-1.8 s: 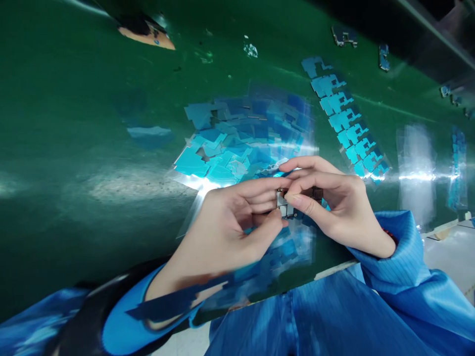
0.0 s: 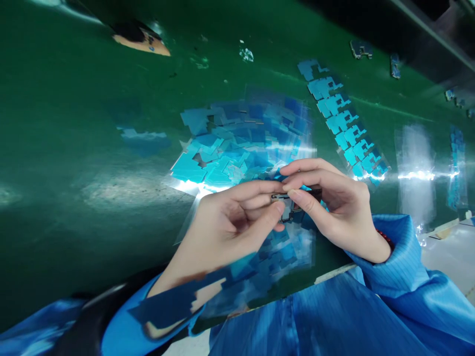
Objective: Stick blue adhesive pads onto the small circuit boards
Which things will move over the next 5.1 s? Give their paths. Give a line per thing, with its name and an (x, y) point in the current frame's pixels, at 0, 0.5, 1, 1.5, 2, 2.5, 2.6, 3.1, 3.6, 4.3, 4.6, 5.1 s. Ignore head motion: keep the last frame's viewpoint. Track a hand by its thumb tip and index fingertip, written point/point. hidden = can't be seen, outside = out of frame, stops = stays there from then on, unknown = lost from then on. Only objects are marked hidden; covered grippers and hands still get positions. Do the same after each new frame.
small circuit board with metal shields: (289, 206) (288, 208) (294, 200) (288, 185) (282, 189) (296, 190) stops
blue adhesive pad: (182, 300) (186, 282) (198, 272) (203, 275) (317, 177) (293, 192) stops
left hand: (289, 204)/(291, 189) (287, 193)/(289, 192) (292, 196)/(288, 187) (281, 184)/(276, 173) (273, 180)/(272, 172) (282, 208)/(292, 175) (281, 209)/(289, 173) (286, 208)/(289, 174) (283, 211)/(286, 174) (290, 209)/(287, 177) (289, 209)/(287, 176) (282, 204)/(283, 175)
right hand: (291, 194)/(283, 195) (300, 188)/(283, 188) (314, 192)/(304, 185) (250, 253)/(255, 248) (345, 180)/(350, 179) (323, 190)/(327, 186) (321, 192)/(326, 188) (321, 191)/(330, 190) (320, 189)/(326, 188) stops

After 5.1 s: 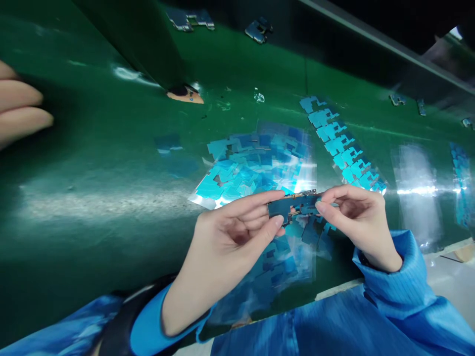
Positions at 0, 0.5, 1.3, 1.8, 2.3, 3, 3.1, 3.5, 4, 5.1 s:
blue adhesive pad: (291, 207) (288, 205) (289, 205) (289, 205) (286, 204) (286, 203) (286, 203) (285, 203) (286, 204) (280, 186)
left hand: (284, 219)/(284, 194) (285, 215)/(281, 193) (285, 216)/(279, 195) (285, 217)/(280, 196) (284, 214)/(277, 194) (283, 215)/(277, 194) (280, 213)/(276, 192) (283, 217)/(279, 194) (287, 217)/(280, 195) (264, 188)/(270, 178)
right hand: (316, 207)/(319, 206) (313, 211)/(317, 204) (318, 202)/(318, 204) (324, 203)/(321, 205) (318, 206)/(318, 205) (317, 203)/(318, 208) (316, 201)/(317, 205) (315, 200)/(317, 203) (307, 198)/(305, 186) (306, 197)/(296, 162)

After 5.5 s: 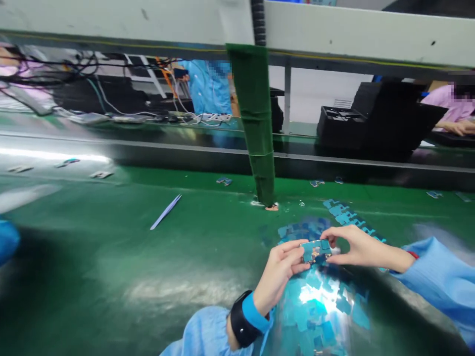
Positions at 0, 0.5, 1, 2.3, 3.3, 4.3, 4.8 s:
small circuit board with metal shields: (317, 251) (375, 185) (377, 199) stops
blue adhesive pad: (315, 250) (358, 191) hidden hidden hidden hidden hidden
blue adhesive pad: hidden hidden hidden (348, 260) (329, 274) (331, 275) (330, 261)
left hand: (311, 249)/(310, 243) (304, 244)/(301, 238) (295, 234)/(292, 230) (299, 237)/(300, 234) (324, 260)/(325, 277) (330, 269)/(327, 289) (326, 262)/(334, 278)
right hand: (328, 263)/(319, 244) (365, 192)/(365, 186) (372, 197)/(371, 192) (339, 271)/(336, 247) (335, 281)/(330, 267) (340, 287)/(337, 280) (335, 286)/(334, 286)

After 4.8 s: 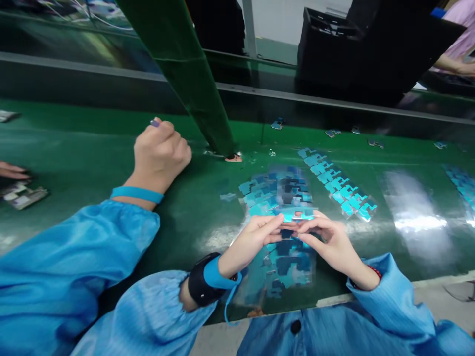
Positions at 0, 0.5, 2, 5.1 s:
blue adhesive pad: (295, 215) (314, 217) (295, 227) hidden
left hand: (290, 216)/(298, 229) (287, 212)/(284, 227) (283, 226)/(273, 236) unknown
right hand: (298, 238)/(297, 236) (322, 212)/(320, 210) (310, 225)/(312, 226) unknown

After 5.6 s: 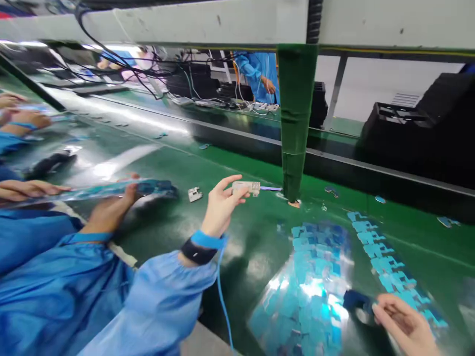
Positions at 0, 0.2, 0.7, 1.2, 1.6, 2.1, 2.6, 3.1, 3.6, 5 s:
blue adhesive pad: (358, 302) (375, 300) (366, 303) (336, 271) (327, 276) (324, 274) stops
small circuit board with metal shields: (246, 188) (210, 232) (295, 230) (319, 266) (322, 272) (323, 273) (323, 277) stops
left hand: (251, 185)/(243, 176) (217, 237)/(208, 220) (291, 236)/(293, 222) (315, 266)/(321, 257) (318, 280)/(325, 262) (319, 283)/(325, 265) (318, 286)/(321, 268) (318, 287)/(323, 269) (317, 289)/(322, 268) (319, 285)/(324, 269)
right hand: (373, 308)/(375, 308) (390, 317)/(393, 313) (387, 314)/(389, 316) (351, 278)/(353, 281) (343, 278)/(346, 280) (341, 280)/(345, 283) (341, 282)/(345, 287) (340, 283)/(345, 287) (339, 280)/(344, 286) (338, 284)/(341, 286)

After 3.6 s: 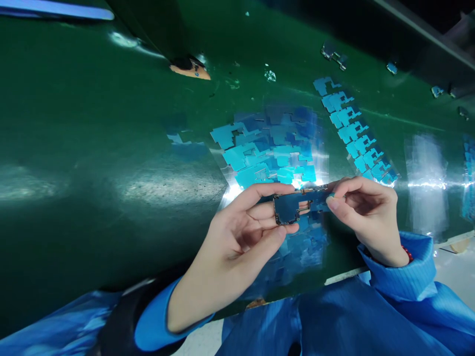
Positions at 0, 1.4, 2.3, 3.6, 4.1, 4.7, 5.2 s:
blue adhesive pad: (298, 205) (295, 201) (290, 203) (289, 201) (286, 198) (287, 198) (301, 208)
small circuit board with metal shields: (298, 207) (296, 203) (291, 205) (290, 204) (288, 201) (288, 200) (302, 210)
left hand: (295, 227)/(296, 193) (295, 216)/(296, 189) (291, 204)/(289, 196) (286, 196)/(280, 190) (266, 186)/(282, 185) (282, 194)/(285, 184) (299, 219)/(293, 215)
right hand: (325, 198)/(332, 203) (321, 202)/(328, 205) (315, 208)/(320, 209) (337, 179)/(338, 171) (329, 194)/(316, 199) (314, 208)/(310, 214) (323, 193)/(319, 202)

